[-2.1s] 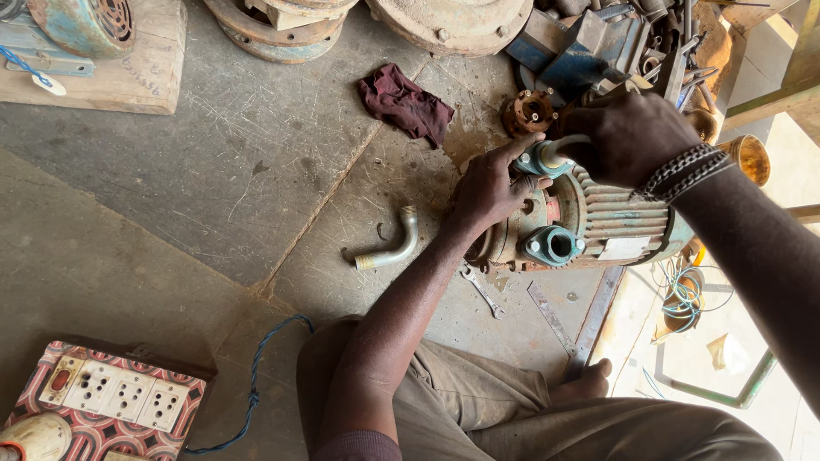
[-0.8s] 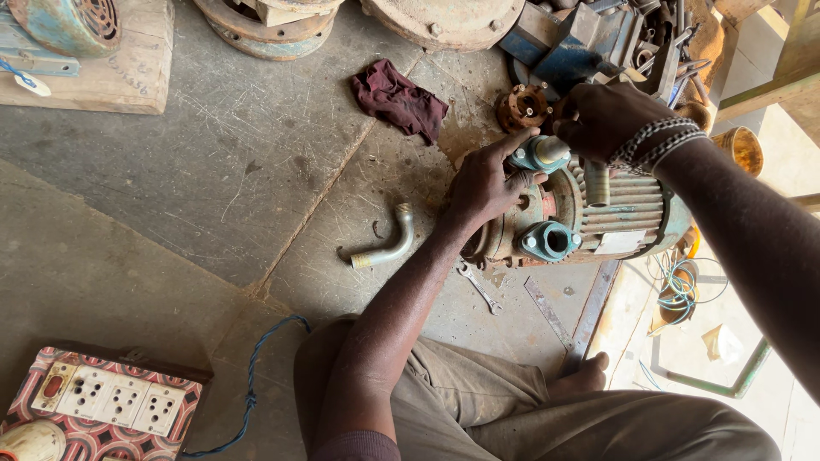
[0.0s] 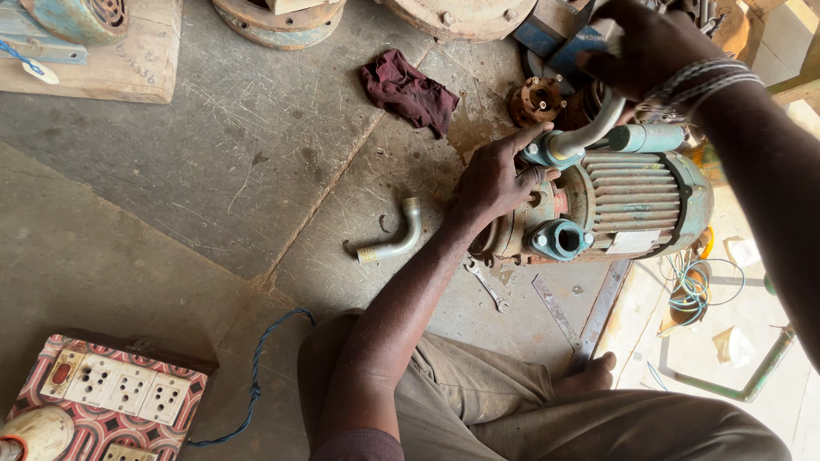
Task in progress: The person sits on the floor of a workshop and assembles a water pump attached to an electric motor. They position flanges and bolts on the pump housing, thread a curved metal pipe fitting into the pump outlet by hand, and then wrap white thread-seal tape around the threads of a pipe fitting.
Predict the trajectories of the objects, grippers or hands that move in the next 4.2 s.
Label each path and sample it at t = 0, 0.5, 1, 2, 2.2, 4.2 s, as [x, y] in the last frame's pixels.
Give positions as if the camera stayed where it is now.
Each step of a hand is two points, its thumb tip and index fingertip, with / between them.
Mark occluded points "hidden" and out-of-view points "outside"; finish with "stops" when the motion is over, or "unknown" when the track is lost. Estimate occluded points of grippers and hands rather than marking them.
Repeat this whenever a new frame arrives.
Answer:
short curved metal pipe fitting: [594, 131] [579, 141] [602, 128] [600, 140] [563, 145] hidden
right hand: [583, 60]/[597, 33] [565, 248]/[553, 197] [619, 136]/[638, 81] [589, 185]/[609, 99] [533, 150]/[551, 40] unknown

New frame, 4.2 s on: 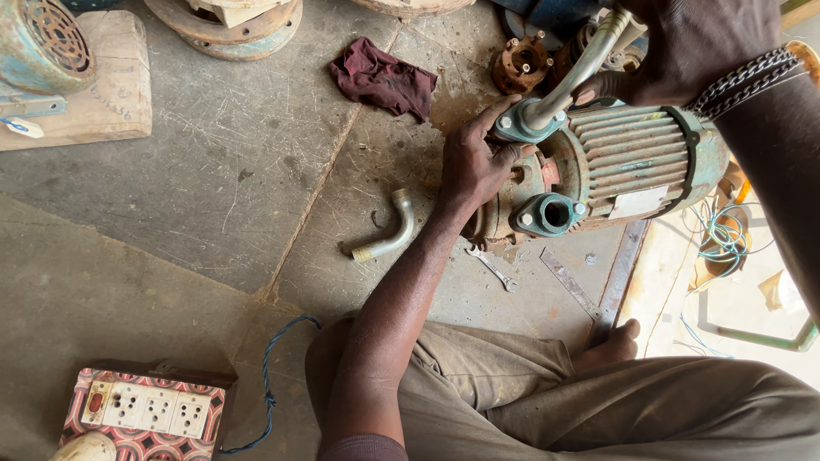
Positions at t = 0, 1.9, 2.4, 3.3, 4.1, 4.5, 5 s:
short curved metal pipe fitting: hidden [571, 89] [561, 91] [543, 94] [533, 100] [518, 103] [520, 88]
left hand: [532, 146]/[517, 94] [551, 156]/[523, 88] [539, 145]/[511, 91] [526, 140]/[501, 90] [529, 148]/[502, 97] [529, 150]/[496, 101] [508, 137]/[479, 99]

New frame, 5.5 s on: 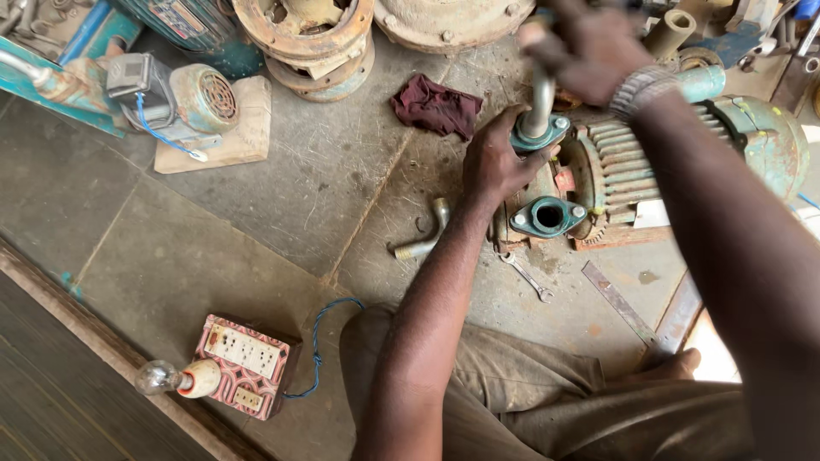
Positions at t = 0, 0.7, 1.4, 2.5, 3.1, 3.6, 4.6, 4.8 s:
short curved metal pipe fitting: [542, 90] [504, 137] [552, 108] [566, 91] [373, 173] [385, 190] [378, 205] [378, 205]
long curved metal pipe fitting: [434, 239] [434, 239] [434, 239] [434, 239] [434, 239] [438, 235] [580, 204] [583, 200]
left hand: [556, 148]/[528, 106] [557, 154]/[530, 122] [560, 151]/[541, 116] [563, 147]/[535, 111] [397, 167]/[392, 164] [399, 209]/[380, 198] [604, 223]/[580, 184] [603, 226]/[579, 185]
right hand: [538, 68]/[531, 27] [506, 158]/[479, 92] [585, 145]/[537, 96] [592, 72]/[591, 57] [440, 211]/[434, 179] [432, 225]/[464, 195] [617, 207]/[582, 189] [610, 203]/[570, 194]

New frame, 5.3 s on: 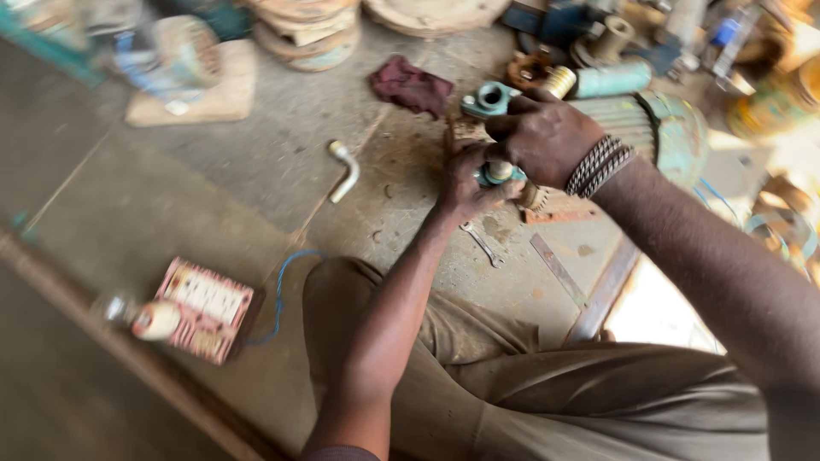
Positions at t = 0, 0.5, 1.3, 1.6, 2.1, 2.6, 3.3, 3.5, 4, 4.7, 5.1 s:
long curved metal pipe fitting: [523, 128] [513, 121] [552, 138] [518, 159] [527, 157] [540, 146] [534, 140] [532, 141] [533, 148] [530, 167] [506, 162]
left hand: [519, 185]/[508, 157] [519, 184]/[510, 154] [533, 184]/[518, 155] [536, 179]/[516, 158] [531, 174]/[516, 151] [540, 177]/[522, 144] [533, 181]/[517, 154] [533, 180]/[518, 150] [530, 181]/[518, 153] [531, 183]/[520, 155] [531, 182]/[515, 158]
right hand: [512, 153]/[487, 155] [514, 150]/[489, 156] [561, 156]/[560, 151] [513, 168]/[520, 155] [546, 205]/[546, 144] [587, 164]/[552, 127] [603, 104]/[525, 116] [597, 107]/[522, 116] [576, 156]/[540, 125] [545, 254]/[532, 200] [452, 135]/[483, 111]

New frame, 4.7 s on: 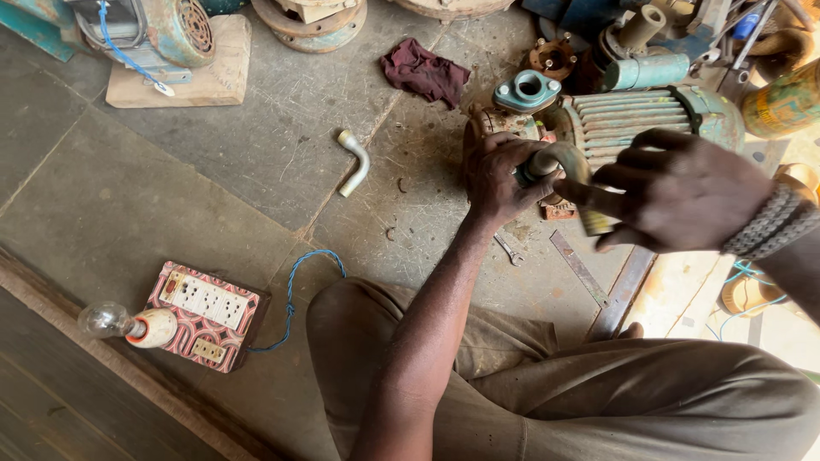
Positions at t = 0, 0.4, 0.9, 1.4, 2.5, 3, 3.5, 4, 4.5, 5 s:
long curved metal pipe fitting: [571, 163] [537, 157] [578, 155] [559, 132] [587, 143] [569, 168] [540, 125] [581, 131] [569, 157] [549, 165]
right hand: [588, 256]/[572, 198] [481, 126]/[514, 100] [625, 179]/[634, 159] [540, 65]/[563, 52] [637, 113]/[667, 125] [578, 252]/[612, 219] [521, 100]/[506, 77] [618, 136]/[626, 113] [608, 191]/[623, 153] [565, 242]/[562, 212]

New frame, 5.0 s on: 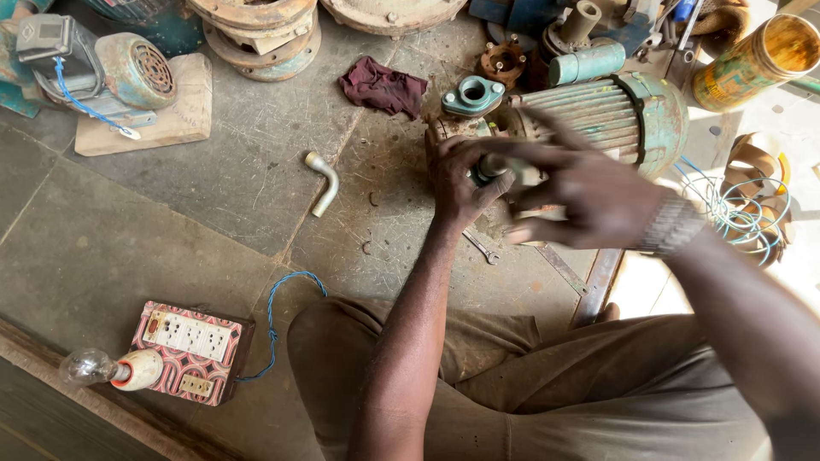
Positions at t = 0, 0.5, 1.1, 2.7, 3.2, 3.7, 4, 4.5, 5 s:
long curved metal pipe fitting: [502, 164] [613, 295] [581, 258] [391, 221] stops
white thread-seal tape roll: hidden hidden hidden outside [545, 234] [581, 236] [581, 245] [550, 236] [535, 235]
blue plastic tape cover ring: hidden hidden hidden outside [523, 229] [456, 234] [413, 224] [314, 223] [320, 229]
left hand: [512, 169]/[494, 148] [514, 168]/[499, 154] [472, 187]/[450, 154] [385, 224]/[366, 202] [471, 249]/[470, 209] [439, 238]/[446, 202] [403, 229]/[401, 193] [318, 231]/[312, 208] [328, 241]/[308, 218]
right hand: [525, 236]/[520, 207] [546, 208]/[550, 181] [580, 256]/[580, 249] outside [510, 265]/[530, 195] [645, 248]/[558, 206] [660, 248]/[555, 224] [596, 231]/[547, 222] [557, 253]/[537, 224]

